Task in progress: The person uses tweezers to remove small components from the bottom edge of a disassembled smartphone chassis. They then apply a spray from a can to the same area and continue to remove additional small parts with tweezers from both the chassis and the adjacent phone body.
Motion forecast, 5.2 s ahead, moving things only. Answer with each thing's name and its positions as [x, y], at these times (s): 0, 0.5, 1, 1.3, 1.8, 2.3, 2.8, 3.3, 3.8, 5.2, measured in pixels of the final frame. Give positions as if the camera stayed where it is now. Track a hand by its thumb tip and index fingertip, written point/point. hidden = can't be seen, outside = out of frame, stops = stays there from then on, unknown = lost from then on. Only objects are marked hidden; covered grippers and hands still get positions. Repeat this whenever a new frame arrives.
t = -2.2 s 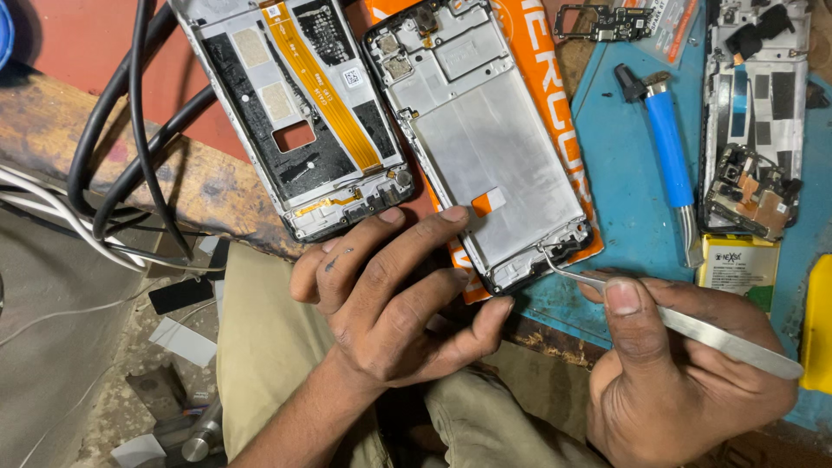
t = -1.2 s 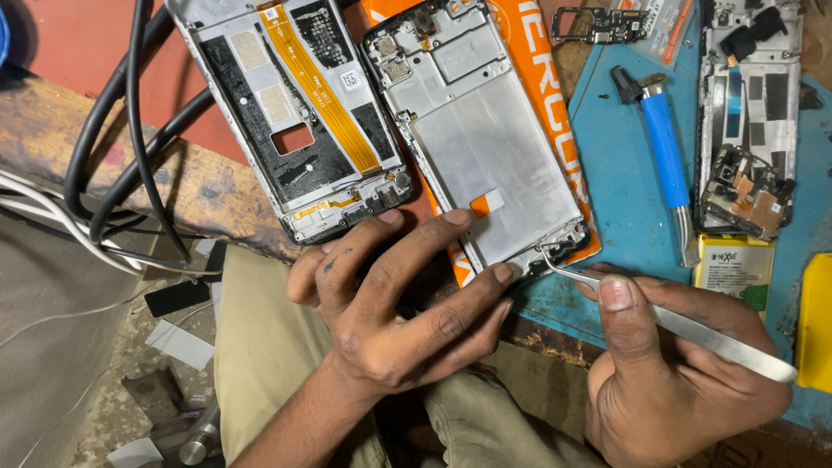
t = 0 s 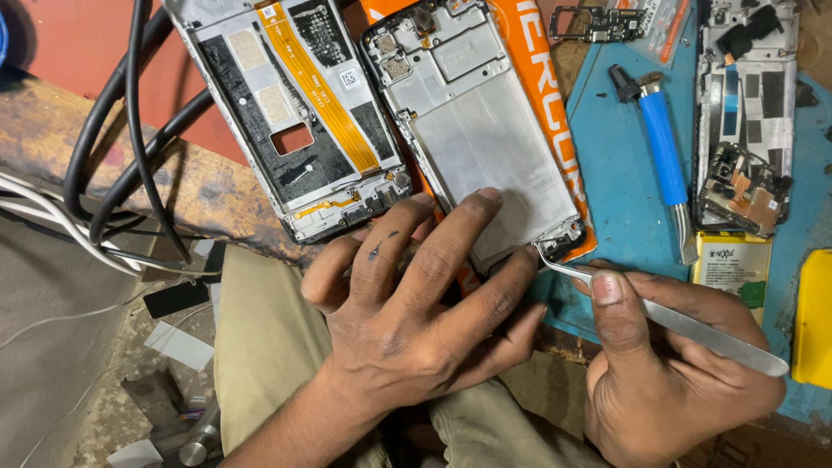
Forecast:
curved metal tweezers: [666, 317] [669, 317] [681, 314] [729, 309] [664, 332] [675, 335] [668, 329] [670, 331] [657, 334] [624, 341]
left hand: [542, 302]/[519, 255] [545, 308]/[527, 254] [546, 319]/[526, 255] [524, 311]/[518, 270] [512, 296]/[498, 249] [514, 297]/[504, 261] [514, 301]/[504, 259] [512, 296]/[486, 249] [516, 296]/[485, 251] [491, 290]/[451, 230]
right hand: [615, 279]/[629, 290] [611, 278]/[634, 287] [627, 272]/[655, 276] [675, 285]/[689, 280] [601, 307]/[629, 291] [600, 302]/[633, 288] [605, 299]/[637, 285] [604, 297]/[638, 283] [589, 288]/[619, 267] [550, 325]/[574, 289]

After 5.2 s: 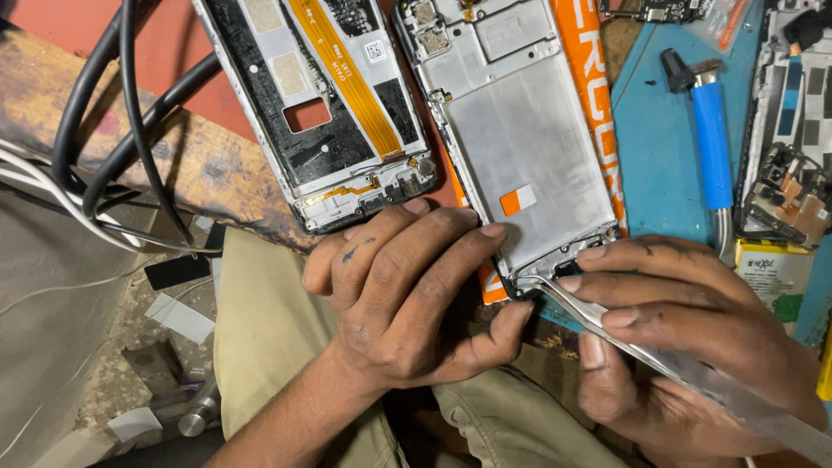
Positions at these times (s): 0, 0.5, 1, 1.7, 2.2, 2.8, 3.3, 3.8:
curved metal tweezers: [676, 367] [683, 364] [686, 360] [691, 364] [696, 364] [710, 362] [721, 347] [729, 338]
right hand: [585, 339]/[622, 305] [571, 345]/[605, 323] [565, 357]/[622, 296] [584, 345]/[629, 299] [584, 356]/[625, 304] [590, 350]/[650, 296] [609, 325]/[670, 284] [622, 322]/[683, 292]

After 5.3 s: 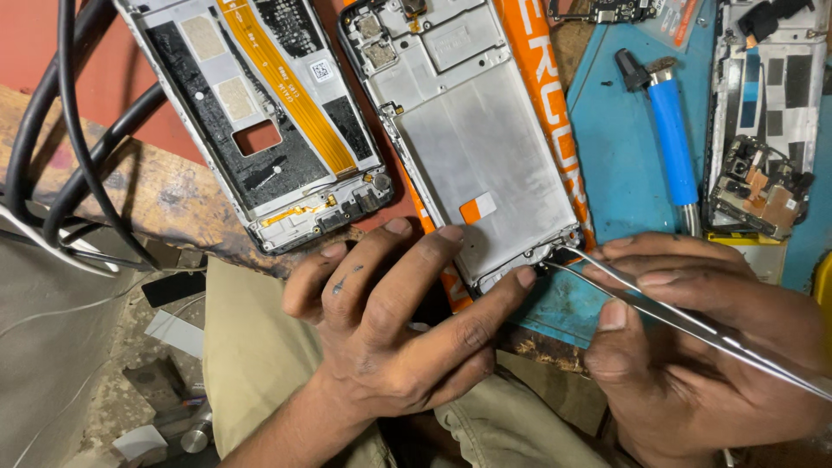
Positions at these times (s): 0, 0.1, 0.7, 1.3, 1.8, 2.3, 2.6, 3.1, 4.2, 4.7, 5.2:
curved metal tweezers: [695, 325] [698, 326] [708, 326] [720, 321] [733, 317] [714, 314] [718, 308] [728, 312] [726, 319] [729, 314] [743, 314]
left hand: [497, 335]/[523, 275] [500, 337]/[521, 278] [515, 343]/[529, 273] [517, 342]/[535, 272] [513, 335]/[536, 265] [517, 334]/[535, 263] [516, 333]/[536, 264] [513, 335]/[534, 264] [514, 336]/[535, 265] [521, 334]/[537, 265] [525, 325]/[561, 231]
right hand: [603, 319]/[663, 270] [600, 317]/[657, 275] [611, 297]/[664, 275] [625, 291]/[673, 273] [635, 272]/[675, 262] [616, 282]/[670, 262] [621, 282]/[672, 260] [626, 289]/[678, 268] [630, 291]/[688, 273] [629, 288]/[682, 276] [635, 279]/[691, 263]

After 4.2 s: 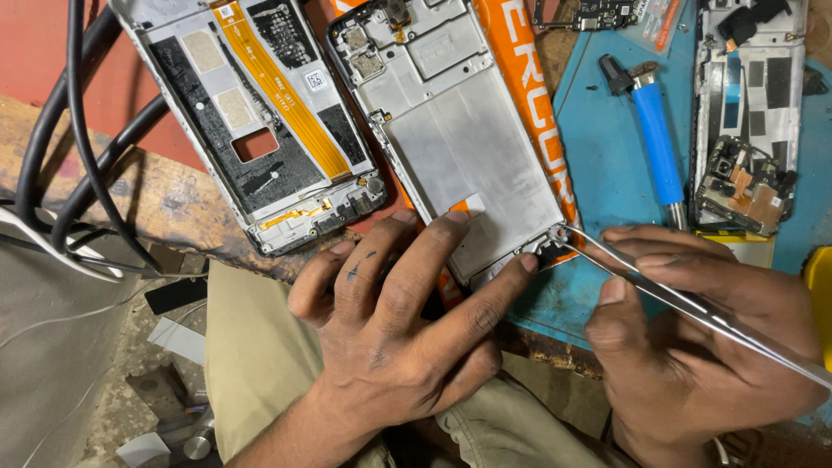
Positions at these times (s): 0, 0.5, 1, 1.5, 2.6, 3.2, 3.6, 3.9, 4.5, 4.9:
curved metal tweezers: [699, 309] [702, 305] [714, 304] [749, 303] [725, 319] [727, 303] [699, 312] [703, 309] [732, 307] [729, 296]
left hand: [502, 331]/[519, 261] [509, 329]/[521, 261] [512, 320]/[542, 228] [522, 334]/[569, 252] [476, 354]/[488, 295] [495, 359]/[506, 291] [494, 359]/[506, 291] unknown
right hand: [609, 285]/[665, 267] [608, 282]/[659, 270] [613, 273]/[667, 257] [653, 281]/[701, 266] [629, 287]/[673, 277] [629, 270]/[674, 261] [606, 284]/[650, 272] [612, 281]/[657, 264] [630, 276]/[679, 267] [671, 290]/[704, 285]

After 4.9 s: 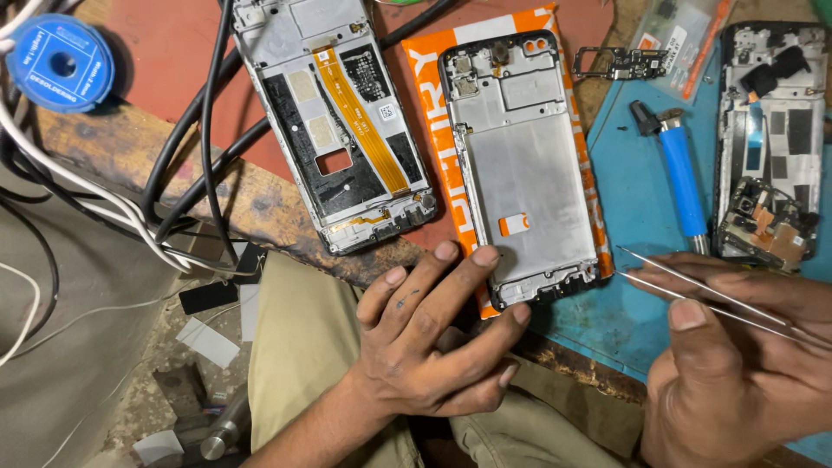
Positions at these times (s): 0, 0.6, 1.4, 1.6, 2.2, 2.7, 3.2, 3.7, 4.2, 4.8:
curved metal tweezers: [741, 309] [800, 291] [826, 300] [817, 305] [595, 335] [499, 334] [503, 308] [473, 328] [534, 353] [490, 365]
left hand: [509, 362]/[517, 315] [386, 294]/[339, 297] [372, 259]/[335, 208] [368, 269]/[325, 220] [378, 315]/[327, 245] [364, 319]/[319, 247] [343, 326]/[299, 240] [312, 251]/[324, 192] [319, 257]/[317, 205] [325, 263]/[312, 209]
right hand: [690, 302]/[720, 300] [786, 307]/[802, 296] [783, 306]/[811, 291] [775, 308]/[805, 292] [475, 295]/[519, 258] [425, 294]/[430, 254] [415, 288]/[431, 243] [400, 298]/[389, 254] [446, 305]/[448, 263] [431, 310]/[416, 259]

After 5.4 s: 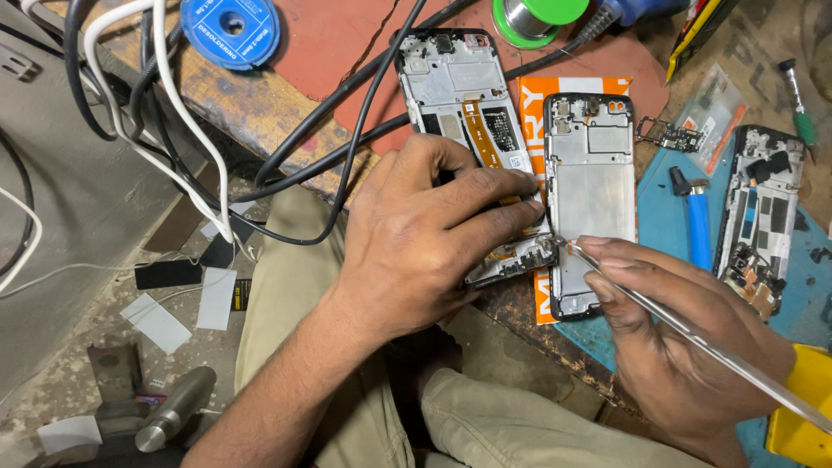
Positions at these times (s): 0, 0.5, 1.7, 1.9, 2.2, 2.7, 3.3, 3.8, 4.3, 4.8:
curved metal tweezers: [695, 338] [705, 340] [785, 354] [772, 358] [766, 361] outside [733, 268] stops
black and yellow glue tube: [699, 29] [699, 29] [699, 29] [699, 29] [699, 29] [699, 29] [699, 29] [718, 34] outside [801, 327]
small round vibration motor: [560, 242] [566, 242] [670, 262] stops
left hand: [504, 241]/[530, 205] [505, 274]/[531, 202] [571, 263]/[572, 203] [577, 268]/[583, 210] [582, 272]/[584, 212] [581, 268]/[583, 209] [574, 265]/[574, 207] [578, 261]/[580, 203] [587, 252]/[589, 200] [590, 240]/[588, 194]
right hand: [587, 285]/[608, 249] [612, 299]/[637, 268] [723, 310]/[742, 298] [719, 308]/[733, 297] [724, 331]/[742, 309] outside [732, 276]/[782, 267] [749, 35]/[785, 13] outside outside/[831, 301]

